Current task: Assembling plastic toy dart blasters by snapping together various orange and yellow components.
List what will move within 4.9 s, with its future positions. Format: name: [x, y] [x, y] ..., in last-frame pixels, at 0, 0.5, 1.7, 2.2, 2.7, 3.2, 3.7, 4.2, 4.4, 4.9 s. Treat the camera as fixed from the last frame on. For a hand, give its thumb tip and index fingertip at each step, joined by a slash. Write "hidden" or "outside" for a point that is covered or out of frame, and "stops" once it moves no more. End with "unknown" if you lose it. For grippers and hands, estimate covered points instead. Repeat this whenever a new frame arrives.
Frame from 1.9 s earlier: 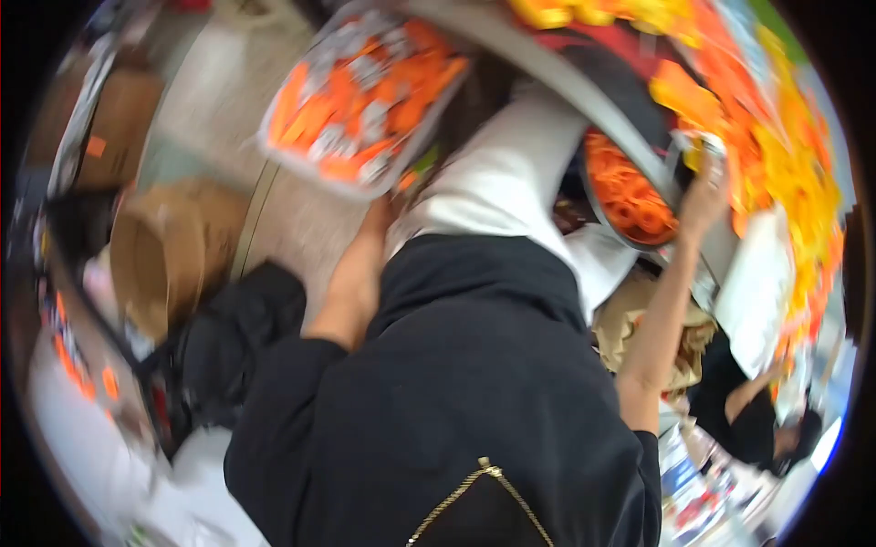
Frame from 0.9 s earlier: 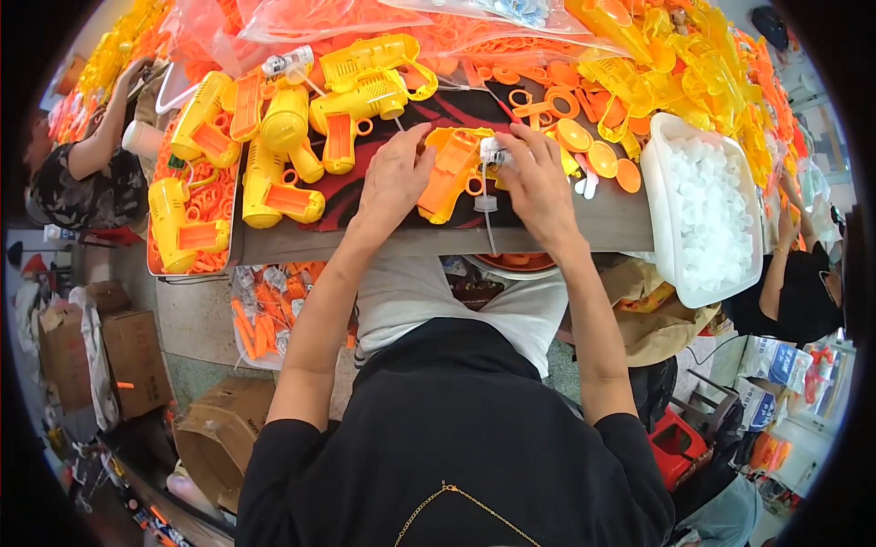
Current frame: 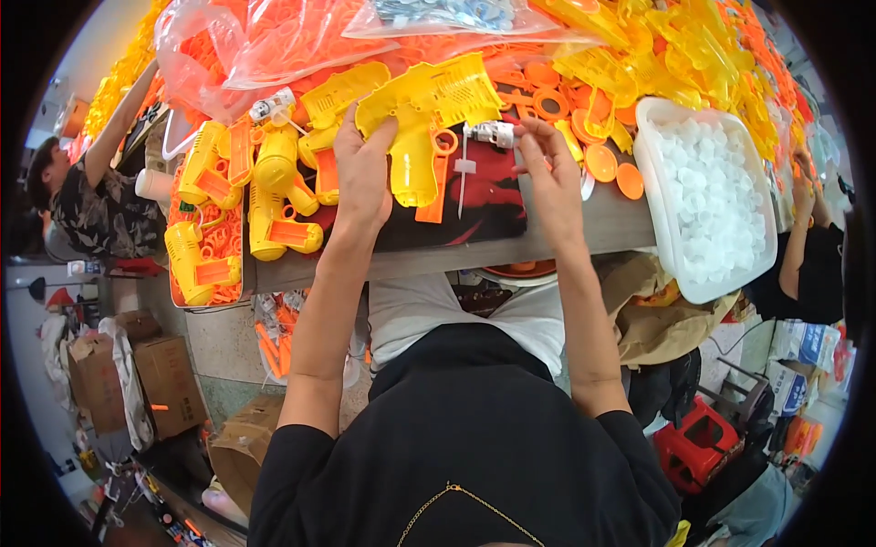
yellow blaster shell half: [427, 109] [528, 197] hidden hidden hidden hidden hidden hidden hidden hidden
white motor pump with tube: [494, 134] [486, 131] [486, 131] [486, 131] [486, 131] [486, 131] [486, 131] [472, 134] [474, 125] [495, 116]
orange ring trigger: [443, 141] hidden [430, 296] [399, 236] [404, 229] [400, 215] [430, 112] [407, 178] [415, 152] [395, 193]
left hand: [392, 116]/[387, 91] [511, 228]/[517, 208] [418, 286]/[418, 279] [395, 228]/[392, 216] [405, 226]/[401, 216] [400, 210]/[395, 199] [432, 105]/[427, 99] [402, 173]/[402, 158] [412, 162]/[412, 147] [392, 191]/[391, 172]
right hand: [523, 140]/[519, 120] [557, 209]/[540, 201] [685, 247]/[685, 233] [665, 239]/[662, 234] [686, 204]/[689, 203] [655, 255]/[668, 254] [530, 227]/[532, 208] [467, 149]/[463, 137] [469, 144]/[462, 131] [455, 158]/[454, 152]

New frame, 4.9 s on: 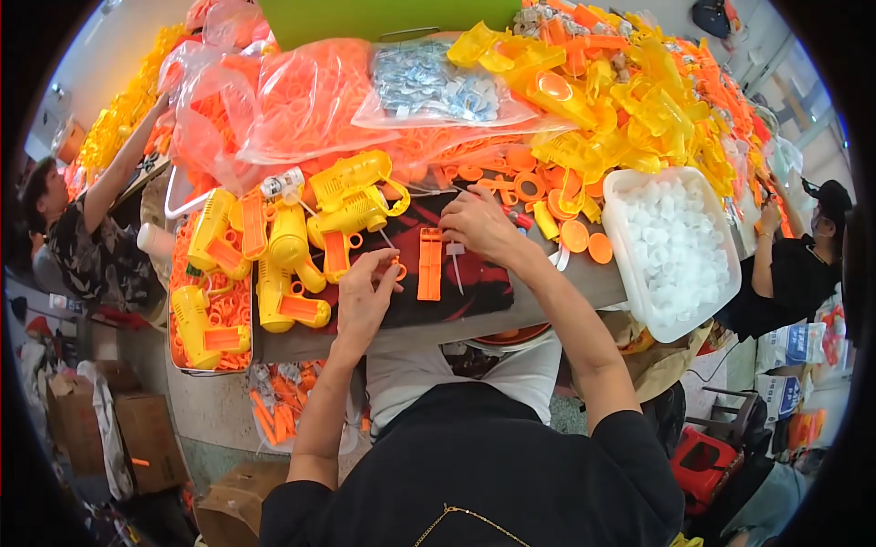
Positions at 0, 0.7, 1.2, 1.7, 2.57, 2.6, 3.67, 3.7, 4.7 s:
orange rectangular battery holder: [430, 264] [523, 243] [607, 334] [571, 320] [544, 308] [543, 308] [605, 310] [613, 319] [548, 288]
white motor pump with tube: [486, 201] [533, 190] [613, 291] [569, 273] [542, 255] [541, 255] [616, 280] [619, 286] [504, 260]
orange ring trigger: [397, 269] [435, 236] [479, 220] [384, 268] hidden hidden hidden hidden hidden
left hand: [395, 268]/[394, 251] [428, 231]/[426, 217] [468, 216]/[467, 210] [385, 266]/[382, 254] [551, 230]/[549, 215] [547, 226]/[546, 216] [450, 57]/[435, 52] [442, 52]/[426, 48] [417, 254]/[405, 241]
right hand: [448, 237]/[447, 231] [593, 173]/[567, 153] [660, 257]/[638, 233] [610, 244]/[592, 237] [568, 211]/[559, 198] [567, 211]/[557, 198] [656, 260]/[647, 262] [661, 263]/[652, 265] [472, 241]/[470, 242]

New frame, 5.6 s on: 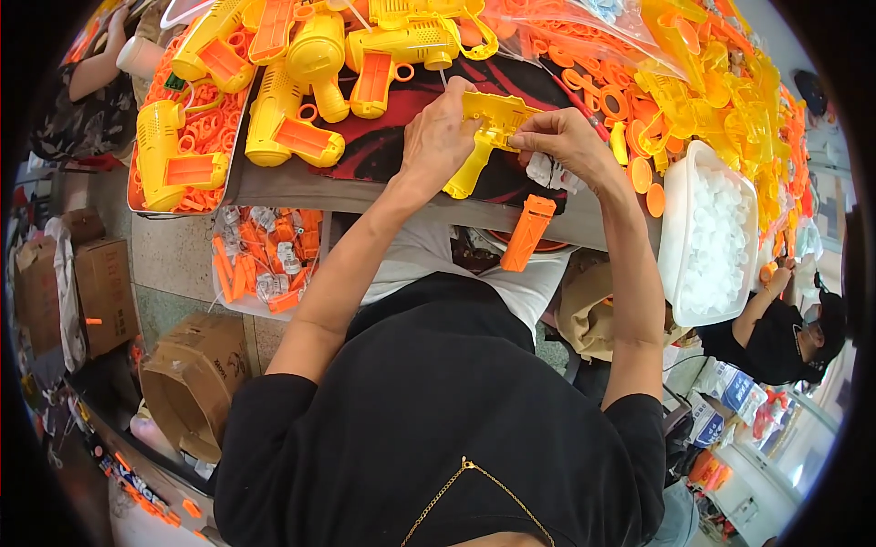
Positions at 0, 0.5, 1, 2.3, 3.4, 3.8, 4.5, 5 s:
yellow blaster shell half: [490, 126] [486, 118] [485, 117] [563, 129] [557, 110] [557, 110] [557, 110] [541, 129]
orange rectangular battery holder: [528, 232] [532, 223] [533, 221] [500, 232] [604, 117] [604, 102] [493, 136] [484, 110]
white motor pump with tube: [553, 171] [557, 161] [555, 160] [535, 178] [572, 153] [589, 142] [589, 142] [578, 147]
left hand: [479, 120]/[465, 92] [477, 111]/[468, 85] [481, 110]/[468, 84] [543, 128]/[536, 108] [548, 131]/[556, 119] [533, 160]/[530, 122] [505, 130]/[471, 78] [470, 138]/[489, 110]
right hand: [512, 140]/[514, 144] [509, 136]/[518, 141] [510, 131]/[520, 143] [492, 255]/[489, 244] [617, 137]/[633, 110] [614, 113]/[631, 85] [495, 208]/[474, 192] [537, 144]/[568, 116]

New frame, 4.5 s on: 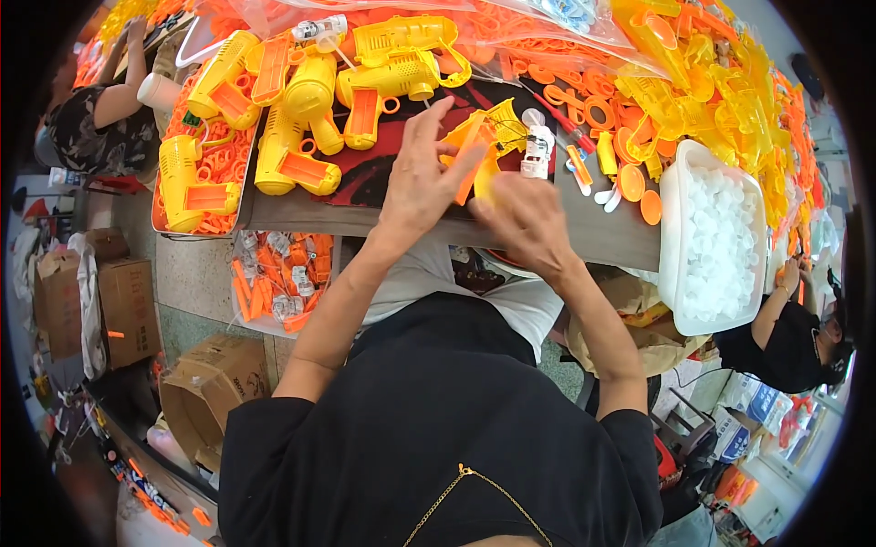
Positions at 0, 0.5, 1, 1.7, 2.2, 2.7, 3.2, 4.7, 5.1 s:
yellow blaster shell half: [495, 134] [493, 144] [487, 139] [456, 138] [450, 130] [461, 130] [471, 131] [470, 131] [484, 144]
orange rectangular battery holder: [472, 157] [466, 133] [467, 136] [465, 145] [454, 137] [456, 139] [457, 135] [455, 144] [449, 153]
white motor pump with tube: [537, 149] [543, 158] [528, 160] [513, 150] [496, 169] [473, 170] [516, 168] [530, 148] [529, 147]
left hand: [482, 150]/[449, 104] [456, 162]/[470, 133] [468, 172]/[477, 144] [463, 170]/[468, 146] [455, 165]/[461, 140] [455, 166]/[461, 140] [454, 166]/[462, 140] [450, 169]/[456, 144] [513, 102]/[500, 89]
right hand: [482, 227]/[458, 212] [521, 161]/[550, 130] [524, 169]/[542, 144] [551, 158]/[545, 133] [503, 117]/[527, 130] [502, 212]/[496, 190] [529, 169]/[546, 149] [522, 176]/[527, 175] [518, 175]/[527, 176]

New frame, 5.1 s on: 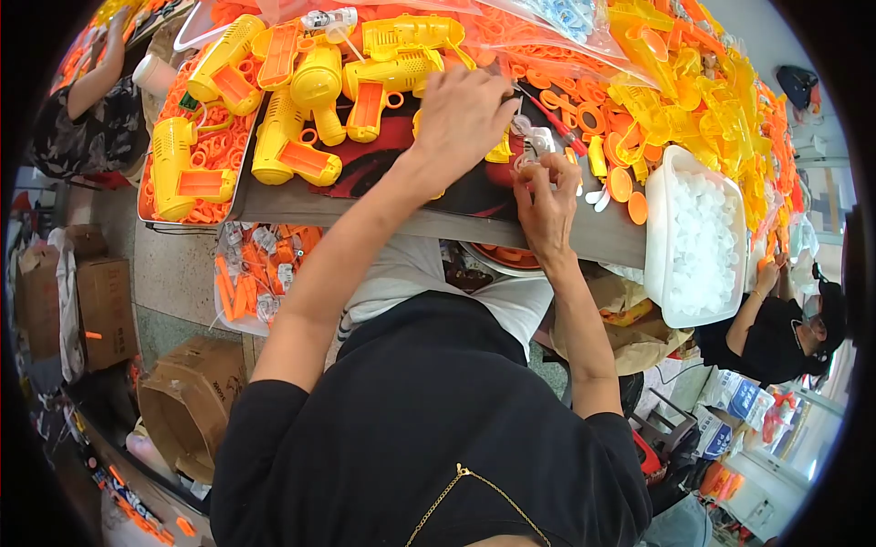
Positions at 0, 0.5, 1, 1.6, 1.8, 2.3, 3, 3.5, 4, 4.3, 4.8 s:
yellow blaster shell half: [495, 145] [495, 145] [495, 145] [488, 132] [492, 133] [491, 131] [467, 117] [508, 135] [515, 139] [505, 137] [479, 126]
orange rectangular battery holder: [450, 151] [442, 161] [447, 152] [453, 142] [453, 143] [460, 143] [509, 147] [528, 196] [514, 229] [504, 236] [504, 236]
white motor pump with tube: [538, 145] [530, 148] [536, 141] [521, 167] [524, 165] [528, 160] [534, 175] [525, 156] [531, 149] [530, 152] [523, 146]
left hand: [517, 105]/[505, 92] [519, 131]/[516, 107] [527, 146]/[530, 112] [441, 165]/[461, 138] [450, 167]/[463, 140] [460, 162]/[463, 135] [503, 177]/[513, 133] [499, 149]/[506, 124] [501, 144]/[505, 133] [508, 147]/[514, 125] [471, 164]/[473, 136]
right hand: [515, 175]/[525, 176] [515, 179]/[523, 178] [522, 167]/[538, 169] [513, 202]/[527, 202] [517, 195]/[530, 199] [535, 173]/[551, 173] [528, 150]/[537, 112] [542, 176]/[537, 157] [529, 218]/[516, 177] [507, 147]/[512, 136] [500, 152]/[503, 141]

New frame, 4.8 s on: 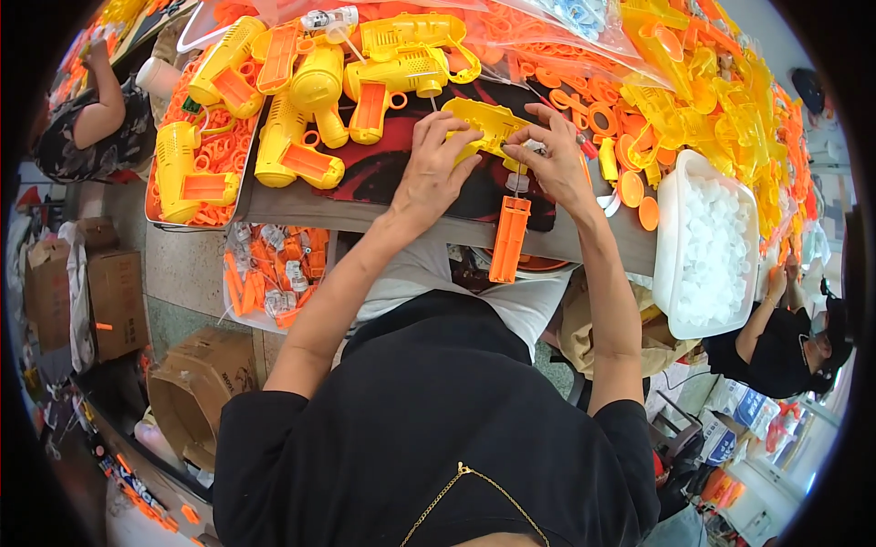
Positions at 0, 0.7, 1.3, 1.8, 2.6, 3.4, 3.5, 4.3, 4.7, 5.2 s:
orange rectangular battery holder: [509, 239] [509, 239] [509, 239] [509, 239] [509, 239] [510, 231] [503, 222] [466, 144] [462, 145] [473, 142]
left hand: [478, 165]/[480, 137] [483, 168]/[487, 150] [483, 167]/[488, 150] [482, 169]/[488, 150] [493, 170]/[504, 149] [515, 251]/[517, 190] [495, 243]/[505, 182] [460, 136]/[460, 111] [464, 153]/[462, 118] [461, 161]/[469, 123]
right hand: [508, 153]/[512, 141] [508, 149]/[514, 150] [509, 150]/[512, 149] [506, 147]/[515, 148] [564, 145]/[571, 130] [554, 179]/[568, 154] [553, 181]/[559, 167] [519, 176]/[510, 169] [539, 159]/[539, 146] [550, 182]/[542, 162]

